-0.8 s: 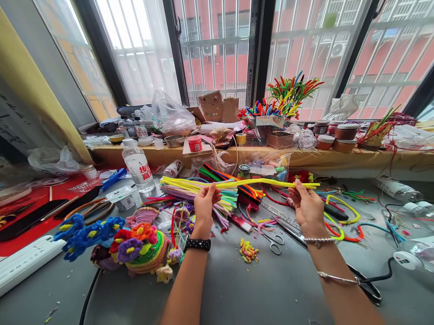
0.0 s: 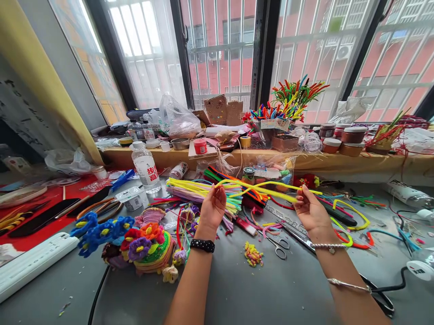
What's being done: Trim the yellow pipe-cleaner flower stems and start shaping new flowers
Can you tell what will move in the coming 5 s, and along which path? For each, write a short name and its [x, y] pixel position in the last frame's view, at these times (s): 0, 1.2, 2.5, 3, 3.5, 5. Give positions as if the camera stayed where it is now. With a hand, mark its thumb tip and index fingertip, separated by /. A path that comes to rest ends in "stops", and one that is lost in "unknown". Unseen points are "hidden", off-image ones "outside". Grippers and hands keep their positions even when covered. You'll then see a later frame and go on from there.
yellow pipe cleaner: [252, 188] [257, 200] [256, 206] [262, 222] [263, 211] [259, 208]
yellow pipe cleaner: [275, 184] [296, 190] [269, 196] stops
left hand: [214, 189]/[218, 187] [245, 199]/[251, 197] [249, 200]/[248, 194] [244, 197]/[241, 197] [236, 193]/[234, 193] [239, 214]/[237, 215]
right hand: [302, 188]/[304, 189] [277, 189]/[274, 190] [267, 208]/[259, 207] [264, 212]/[259, 196] [266, 215]/[260, 198] [279, 199]/[273, 200]

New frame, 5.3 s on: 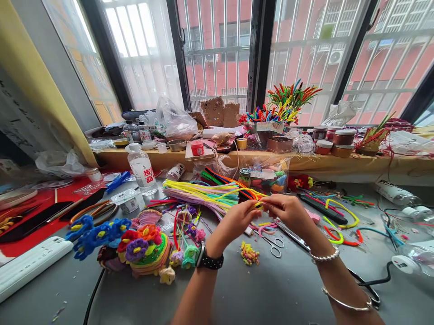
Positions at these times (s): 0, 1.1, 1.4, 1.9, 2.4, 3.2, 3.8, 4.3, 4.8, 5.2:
yellow pipe cleaner: [258, 204] [232, 190] [232, 190] [231, 191] [230, 191] [226, 188] [227, 187] [230, 189] [238, 192] [247, 198]
large black-handled scissors: [305, 246] [327, 263] [323, 255] [323, 257] [323, 258] [328, 265] [265, 235] [277, 232] [266, 245] [268, 240]
left hand: [258, 211]/[263, 212] [232, 195]/[231, 204] [232, 195]/[230, 205] [231, 196]/[229, 204] [231, 196]/[228, 204] [226, 194]/[228, 200] [225, 194]/[229, 199] [230, 194]/[232, 202] [237, 198]/[239, 206] [245, 204]/[245, 214]
right hand: [265, 204]/[258, 206] [349, 282]/[349, 284] [355, 269]/[355, 271] [357, 295]/[347, 290] [353, 287]/[337, 264] [335, 281]/[338, 285] [293, 264]/[264, 252] [310, 262]/[276, 257] [323, 288]/[272, 280] [320, 280]/[270, 271]

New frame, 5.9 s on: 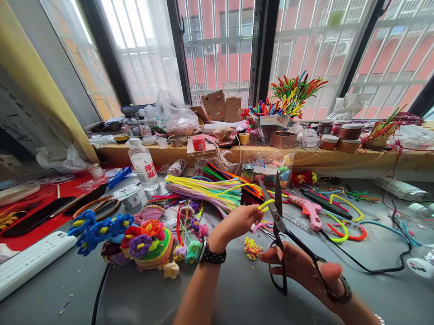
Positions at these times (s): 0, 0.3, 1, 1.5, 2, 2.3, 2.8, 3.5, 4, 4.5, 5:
yellow pipe cleaner: [265, 205] [265, 206] [265, 206] [266, 205] [266, 206] [264, 208] [262, 210] [257, 215] [251, 194] [248, 191] [241, 187]
large black-handled scissors: [282, 228] [282, 230] [283, 233] [285, 230] [285, 230] [284, 236] [311, 222] [319, 239] [326, 260] stops
left hand: [261, 213]/[258, 224] [261, 214]/[256, 224] [263, 213]/[258, 224] [261, 210]/[264, 219] [259, 210]/[260, 219] [257, 211]/[258, 219] [265, 225]/[255, 220] [250, 223]/[249, 224] [248, 201]/[247, 208] [245, 197]/[245, 203] [238, 194]/[239, 200]
right hand: [337, 262]/[280, 260] [335, 261]/[282, 262] [339, 270]/[285, 268] [331, 265]/[282, 261] [324, 268]/[283, 264] [297, 252]/[289, 264] [300, 243]/[298, 240] [319, 252]/[329, 256] [340, 282]/[340, 276] [274, 184]/[271, 185] [263, 182]/[261, 182]

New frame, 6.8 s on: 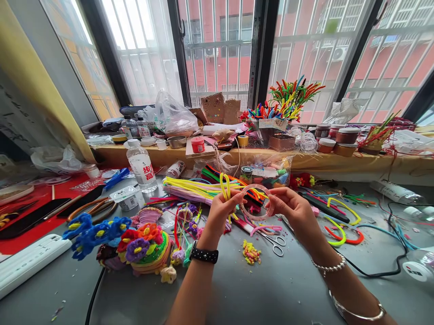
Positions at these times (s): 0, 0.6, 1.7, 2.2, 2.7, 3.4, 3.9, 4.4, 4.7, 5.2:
yellow pipe cleaner: [225, 186] [223, 184] [224, 186] [226, 186] [234, 191] [242, 200] [238, 191] [239, 195] [239, 197] [246, 197]
yellow pipe cleaner: [268, 196] [268, 196] [268, 196] [256, 193] [266, 182] [266, 195] [266, 199] [263, 201] [263, 203] [265, 197]
thin pinkish tape ring: [256, 203] [312, 235] [378, 211] stops
left hand: [243, 195]/[242, 198] [232, 189]/[233, 198] [230, 190]/[230, 199] [231, 192]/[234, 197] [242, 196]/[240, 191] [252, 203]/[241, 212] [257, 200]/[253, 209] [259, 202]/[258, 212] [257, 206]/[258, 219] [264, 212]/[262, 225]
right hand: [271, 199]/[268, 195] [315, 225]/[322, 235] [276, 219]/[268, 219] [266, 201]/[266, 201] [290, 190]/[285, 188] [265, 201]/[266, 211] [264, 185]/[256, 192] [268, 183]/[261, 187] [267, 183]/[262, 188] [271, 182]/[271, 187]

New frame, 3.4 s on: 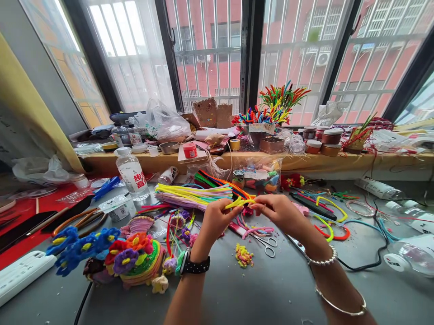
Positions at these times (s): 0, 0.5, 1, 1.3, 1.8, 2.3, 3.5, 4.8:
yellow pipe cleaner: [233, 204] [229, 196] [230, 200] [230, 201] [236, 201] [236, 203] [234, 199] [235, 202]
yellow pipe cleaner: [250, 200] [248, 210] [245, 209] [246, 210] [249, 204] stops
left hand: [242, 207]/[231, 217] [246, 204]/[243, 212] [248, 206]/[248, 215] [247, 209]/[248, 222] [253, 215]/[252, 228] [252, 219]/[253, 227] [252, 210]/[253, 222] [252, 211]/[252, 221]
right hand: [253, 205]/[255, 214] [252, 189]/[245, 196] [255, 187]/[249, 191] [255, 187]/[251, 192] [260, 185]/[259, 190] [263, 189]/[259, 191] [265, 186]/[265, 200] [323, 197]/[335, 191]

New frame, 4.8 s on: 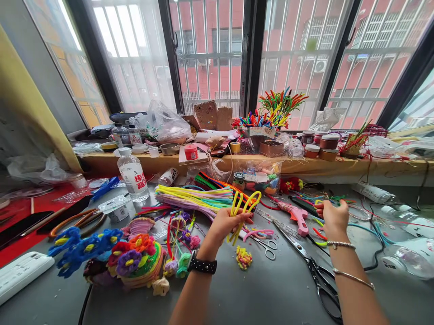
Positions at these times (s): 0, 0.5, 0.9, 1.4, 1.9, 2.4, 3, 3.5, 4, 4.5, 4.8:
yellow pipe cleaner: [237, 203] [240, 205] [246, 210] [245, 209] [243, 211] [243, 214] [219, 194] [217, 193] [214, 195] [206, 194] [204, 194]
yellow pipe cleaner: [250, 207] [251, 212] [255, 207] [258, 206] [258, 207] [257, 206] [230, 178] [228, 178] [237, 190] [232, 187] [230, 186]
large black-handled scissors: [313, 265] [313, 265] [313, 265] [313, 265] [313, 265] [313, 265] [316, 268] [313, 266] [286, 216] [264, 229] [266, 230]
left hand: [254, 212]/[253, 222] [254, 215]/[256, 225] [256, 221]/[259, 229] [257, 223]/[255, 233] [254, 230]/[251, 235] [253, 227]/[253, 232] [232, 202]/[232, 202] [228, 196]/[231, 201] [230, 201]/[229, 210] [222, 196]/[221, 193] [221, 196]/[220, 192]
right hand: [321, 200]/[332, 194] [257, 196]/[252, 202] [263, 191]/[257, 194] [270, 190]/[266, 193] [269, 189]/[265, 192] [273, 187]/[269, 188] [328, 282]/[326, 274] [325, 283]/[327, 284] [300, 226]/[283, 233] [312, 267]/[266, 257] [317, 272]/[267, 259]

